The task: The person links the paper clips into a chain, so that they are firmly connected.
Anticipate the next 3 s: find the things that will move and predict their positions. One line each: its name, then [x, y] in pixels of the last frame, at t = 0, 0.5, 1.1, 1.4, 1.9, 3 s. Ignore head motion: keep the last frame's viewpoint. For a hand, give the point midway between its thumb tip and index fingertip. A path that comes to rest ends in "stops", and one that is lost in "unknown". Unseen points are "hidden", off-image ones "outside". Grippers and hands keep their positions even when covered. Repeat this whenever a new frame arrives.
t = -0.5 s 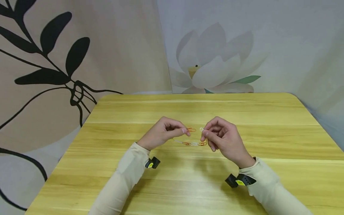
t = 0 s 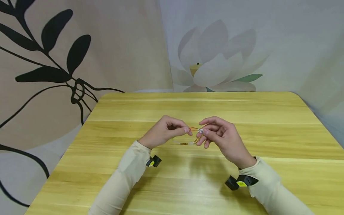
left hand: [187, 132] [190, 132] [191, 136] [193, 137] [189, 134] [188, 132]

